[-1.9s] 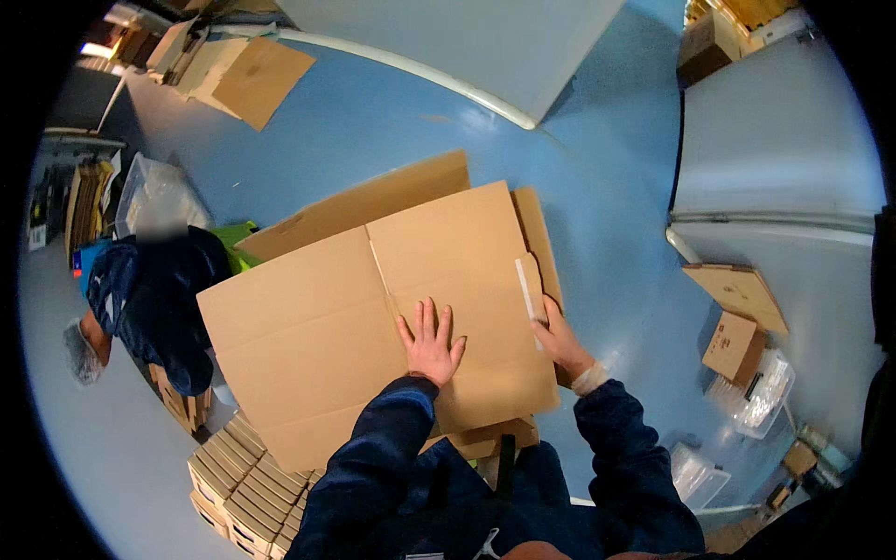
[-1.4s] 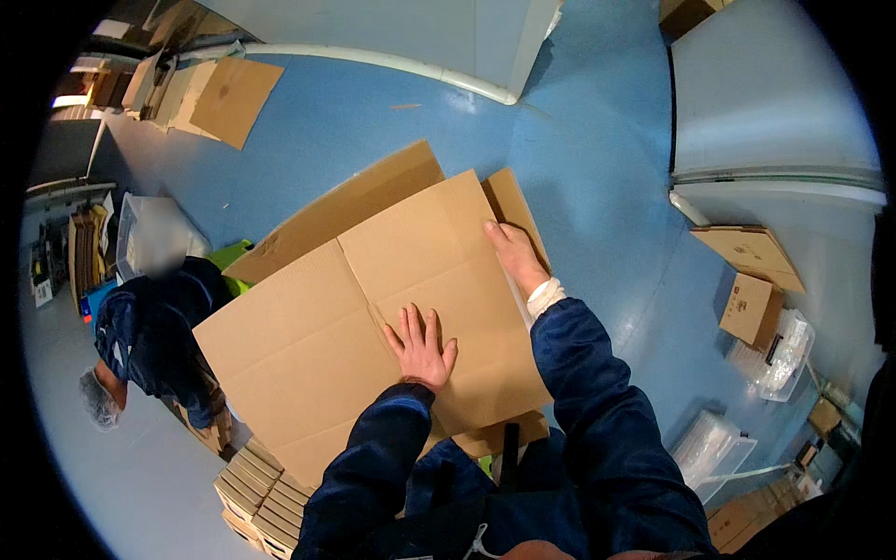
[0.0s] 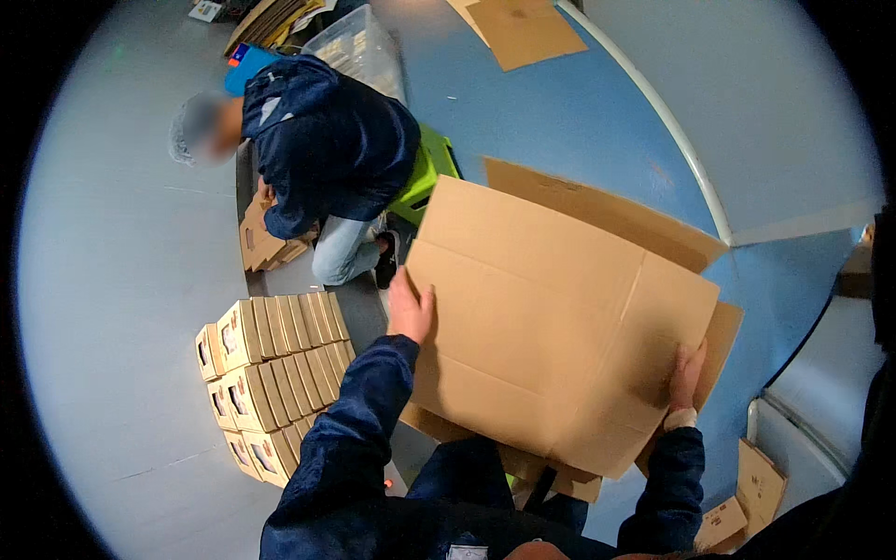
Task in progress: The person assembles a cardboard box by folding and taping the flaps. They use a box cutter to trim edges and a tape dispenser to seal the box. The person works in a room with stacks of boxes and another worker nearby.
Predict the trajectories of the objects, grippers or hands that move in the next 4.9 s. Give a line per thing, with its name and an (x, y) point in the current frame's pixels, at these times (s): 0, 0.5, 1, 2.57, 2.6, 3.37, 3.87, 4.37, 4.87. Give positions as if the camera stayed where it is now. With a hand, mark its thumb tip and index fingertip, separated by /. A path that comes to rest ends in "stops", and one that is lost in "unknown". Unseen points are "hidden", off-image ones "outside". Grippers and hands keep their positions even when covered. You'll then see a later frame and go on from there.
large brown cardboard box: (567, 322) (567, 322) (567, 322) (567, 322) (567, 322) (555, 333) (563, 316) (553, 308) (537, 323)
flat creased cardboard sheet: (553, 322) (551, 316) (544, 324) (557, 337) (557, 337) (559, 341) (564, 329) (531, 320) (529, 323)
left hand: (434, 288)/(405, 266) (447, 292)/(430, 274) (435, 288)/(435, 299) (443, 282)/(431, 276) (443, 283)/(430, 276) (450, 281)/(433, 273) (463, 283)/(446, 287) (472, 289)/(449, 291) (473, 288)/(448, 288)
right hand: (684, 347)/(704, 334) (702, 350)/(717, 342) (697, 362)/(709, 357) (670, 348)/(705, 347) (670, 348)/(706, 347) (676, 344)/(700, 350) (682, 348)/(696, 353) (674, 254)/(687, 241) (565, 242)/(579, 217)

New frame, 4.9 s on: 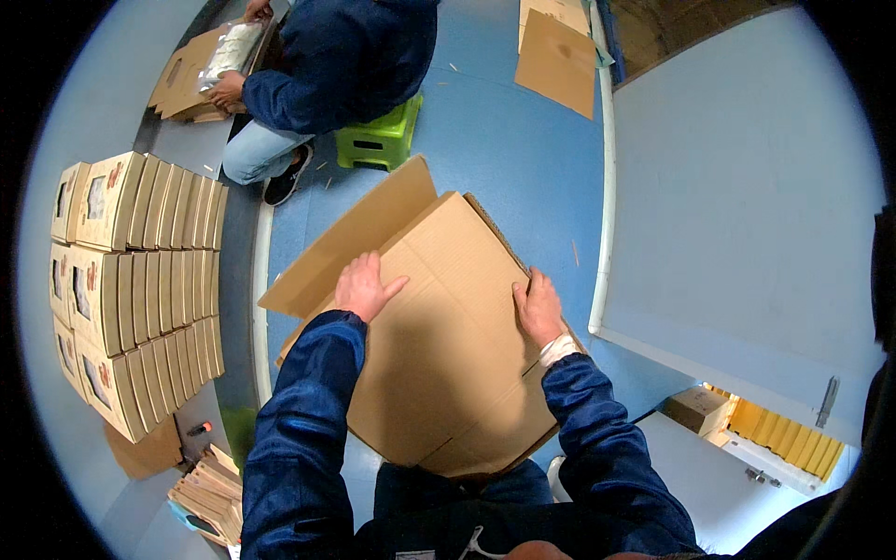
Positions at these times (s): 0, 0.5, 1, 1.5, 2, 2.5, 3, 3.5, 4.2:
large brown cardboard box: (427, 329) (412, 326) (423, 347) (434, 345) (434, 354) (433, 351) (430, 340) (448, 327) (430, 360)
flat creased cardboard sheet: (445, 339) (421, 336) (423, 352) (423, 357) (417, 369) (415, 364) (414, 353) (433, 337) (418, 375)
left hand: (404, 278)/(376, 263) (372, 259)/(340, 237) (386, 291)/(368, 266) (388, 291)/(366, 264) (337, 379)/(305, 373) (341, 369)/(293, 363) (336, 356)/(296, 341) (355, 353)/(310, 319) (341, 338)/(301, 316)
right hand: (514, 285)/(534, 269) (488, 269)/(514, 246) (490, 271)/(515, 247) (394, 258)/(388, 233) (391, 259)/(397, 242) (383, 280)/(385, 254) (393, 281)/(380, 255) (395, 284)/(386, 248) (318, 329)/(313, 301)

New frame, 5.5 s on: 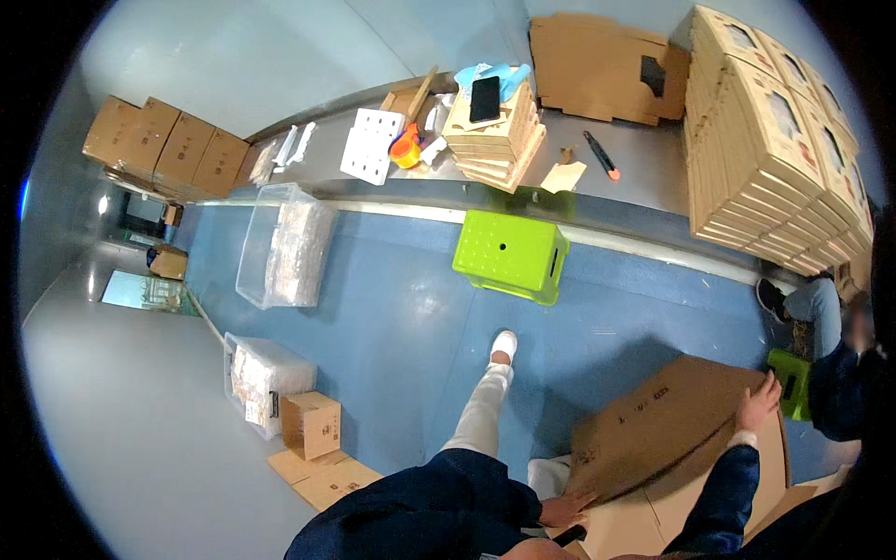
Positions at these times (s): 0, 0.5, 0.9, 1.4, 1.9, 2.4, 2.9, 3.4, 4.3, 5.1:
large brown cardboard box: (672, 455) (662, 416) (665, 421) (671, 428) (712, 502) (737, 499) (737, 483) stops
flat creased cardboard sheet: (693, 504) (687, 511) (681, 517) (674, 525) (691, 507) (705, 505) (724, 488) stops
orange and blue tape dispenser: (406, 148) (406, 148) (414, 150) (402, 204) (632, 448) (670, 486) (686, 464) (696, 511) (734, 503) (722, 485)
slim white plastic stick: hidden hidden hidden hidden (640, 469) (667, 504) (684, 488) (669, 527) (683, 497) (674, 481)
left hand: (584, 509)/(596, 487) (416, 181)/(407, 168) (413, 162)/(405, 165) (395, 238)/(397, 228) (601, 485)/(617, 471) (639, 506)/(649, 493) (656, 485)/(663, 486) (670, 498)/(681, 514) (651, 438)/(646, 417) (655, 485)/(667, 470)
right hand: (749, 390)/(772, 370) (766, 429)/(788, 410) unknown

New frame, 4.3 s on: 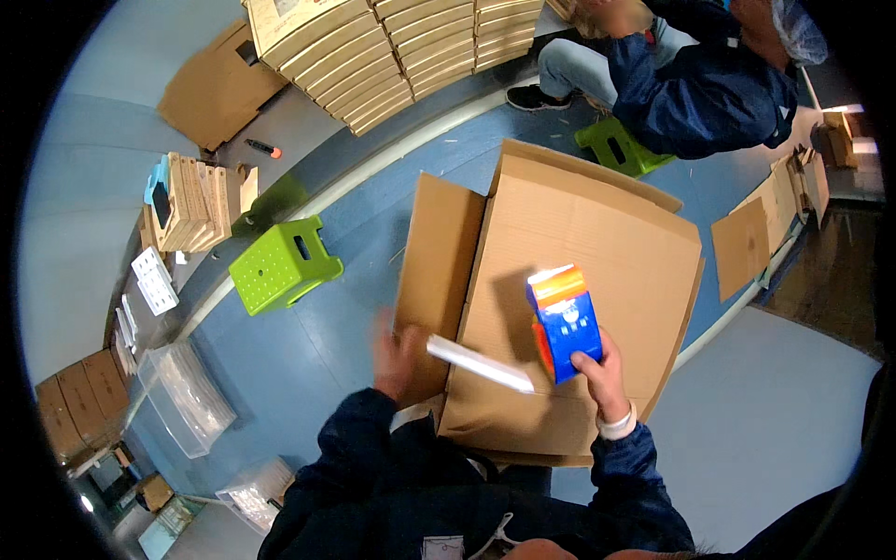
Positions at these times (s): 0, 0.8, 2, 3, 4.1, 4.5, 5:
large brown cardboard box: (553, 301) (558, 301) (519, 299) (564, 317) (579, 303) (587, 299) (595, 308)
flat creased cardboard sheet: (577, 308) (577, 308) (577, 308) (562, 322) (573, 320) (590, 311) (593, 323)
orange and blue tape dispenser: (564, 325) (553, 309) (545, 304) (545, 314) (571, 391) stops
slim white plastic stick: (480, 364) (500, 340) (409, 294) hidden hidden hidden hidden
left hand: (417, 332)/(403, 317) (485, 357)/(479, 338) (409, 306)/(411, 307) (490, 315)/(467, 281) (527, 218)/(514, 187) (528, 218)/(510, 199) (523, 214)/(506, 194)
right hand: (568, 356)/(567, 333) (559, 330)/(560, 320) (539, 325)/(545, 312) (544, 339)/(551, 327) (577, 210)/(588, 217) (610, 238)/(628, 216) (660, 309)/(666, 319)

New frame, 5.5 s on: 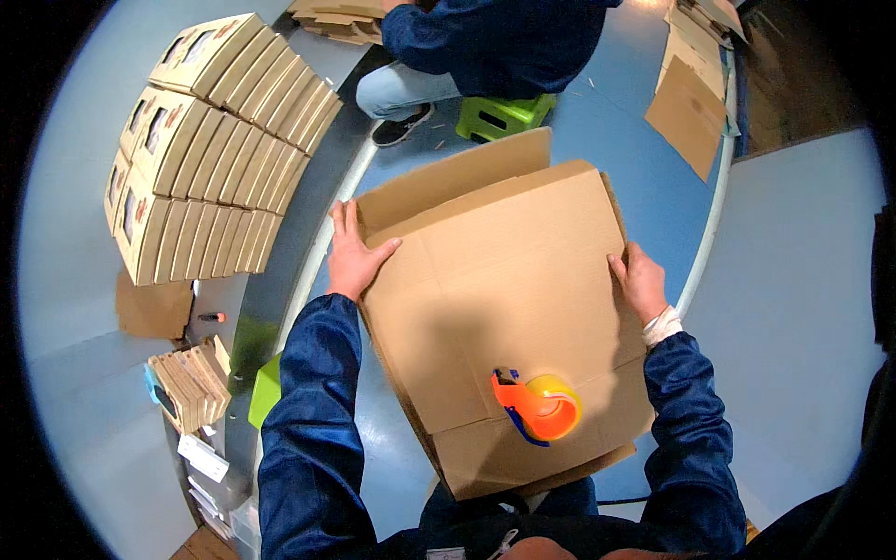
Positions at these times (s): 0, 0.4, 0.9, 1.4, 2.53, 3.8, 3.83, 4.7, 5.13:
large brown cardboard box: (497, 315) (503, 335) (507, 334) (494, 348) (520, 352) (510, 334) (511, 332) (493, 341) (480, 353)
flat creased cardboard sheet: (501, 329) (508, 335) (510, 334) (492, 345) (518, 342) (517, 322) (517, 322) (491, 341) (477, 354)
orange and blue tape dispenser: (539, 406) (539, 406) (539, 406) (539, 406) (539, 406) (539, 406) (539, 406) (542, 401) (558, 358)
left hand: (396, 242)/(352, 202) (397, 268)/(367, 247) (397, 273)/(370, 250) (347, 271)/(338, 248) (390, 261)/(333, 244) (427, 324)/(371, 317) (428, 325)/(372, 317) (392, 333)/(385, 315) (376, 346)/(382, 325)
right hand: (612, 257)/(629, 260) (610, 262)/(626, 261) (563, 206)/(578, 164) (570, 200)/(581, 170) (566, 186)/(581, 149) (588, 188)/(582, 156) (589, 189)/(581, 155) (560, 442)/(561, 417) (590, 378)/(577, 361)

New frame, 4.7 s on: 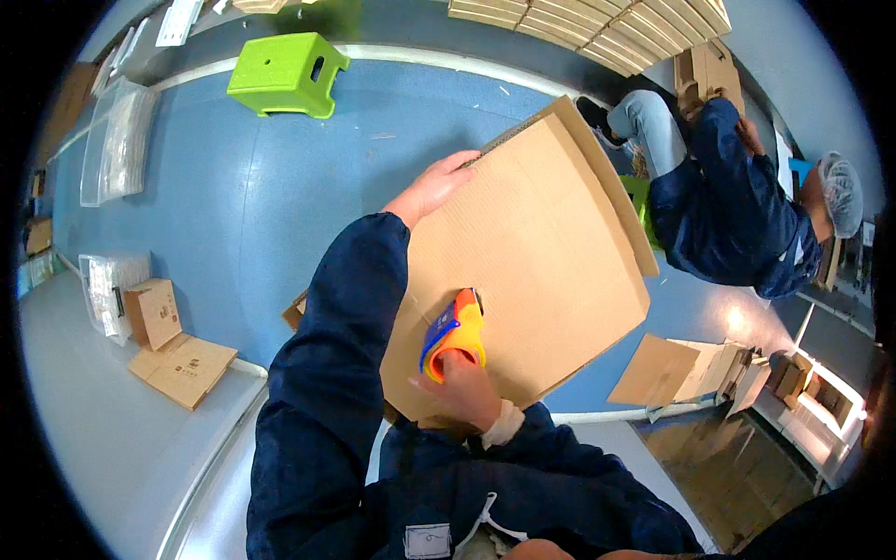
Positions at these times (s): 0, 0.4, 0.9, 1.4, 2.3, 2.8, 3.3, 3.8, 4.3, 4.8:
large brown cardboard box: (504, 273) (494, 267) (481, 269) (520, 271) (525, 285) (538, 272) (540, 274) (540, 273) (532, 287) (500, 288)
flat creased cardboard sheet: (511, 273) (501, 266) (488, 271) (519, 275) (528, 279) (537, 281) (539, 284) (537, 278) (536, 297) (500, 288)
orange and blue tape dispenser: (454, 340) (494, 335) (526, 267) (673, 188) (629, 204) (626, 204) (633, 293) (582, 220) (628, 366) (580, 357)
left hand: (472, 172)/(478, 158) (455, 160)/(470, 159) (458, 171)/(466, 160) (467, 199)/(465, 159) (538, 169)/(559, 136) (556, 192)/(567, 176) (567, 196)/(574, 187) (599, 152)/(570, 179) (570, 207)/(576, 185) (565, 192)/(577, 166)
right hand: (422, 377)/(444, 365) (495, 372)/(497, 353) (545, 298)/(540, 280) (667, 199)/(672, 201) (635, 226)/(631, 222) (616, 231)/(624, 218) (656, 323)/(629, 291) (576, 249)/(570, 239) (620, 370)/(619, 371) (569, 356)/(571, 367)

